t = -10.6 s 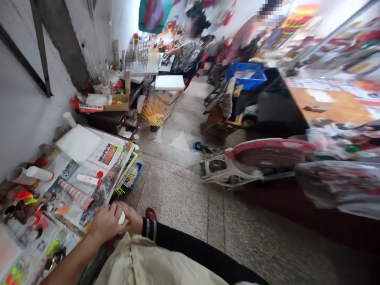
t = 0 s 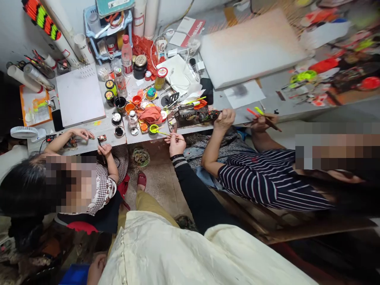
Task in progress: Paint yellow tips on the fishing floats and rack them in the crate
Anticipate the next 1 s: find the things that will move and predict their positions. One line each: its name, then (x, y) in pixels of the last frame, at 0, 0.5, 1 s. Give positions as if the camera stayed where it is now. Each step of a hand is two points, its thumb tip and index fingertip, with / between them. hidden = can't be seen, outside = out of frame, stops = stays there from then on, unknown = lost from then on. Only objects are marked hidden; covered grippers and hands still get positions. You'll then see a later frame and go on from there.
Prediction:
thin paintbrush with yellow tip: (169, 135) (176, 154) (201, 216)
right hand: (172, 132)/(169, 131) (189, 159)/(185, 158) (221, 234)/(220, 229)

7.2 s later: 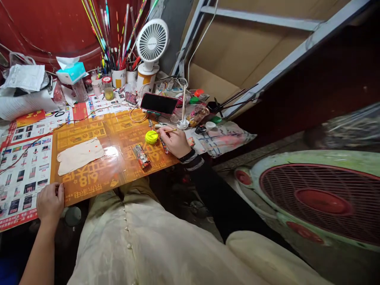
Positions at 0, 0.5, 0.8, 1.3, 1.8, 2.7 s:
thin paintbrush with yellow tip: (169, 131) (168, 128) (169, 129) (174, 136) (178, 134) (181, 132)
right hand: (162, 131)/(159, 136) (161, 127)/(159, 133) (161, 128)/(159, 134) (164, 134)/(161, 136) (172, 133)/(169, 135) (179, 128)/(175, 132)

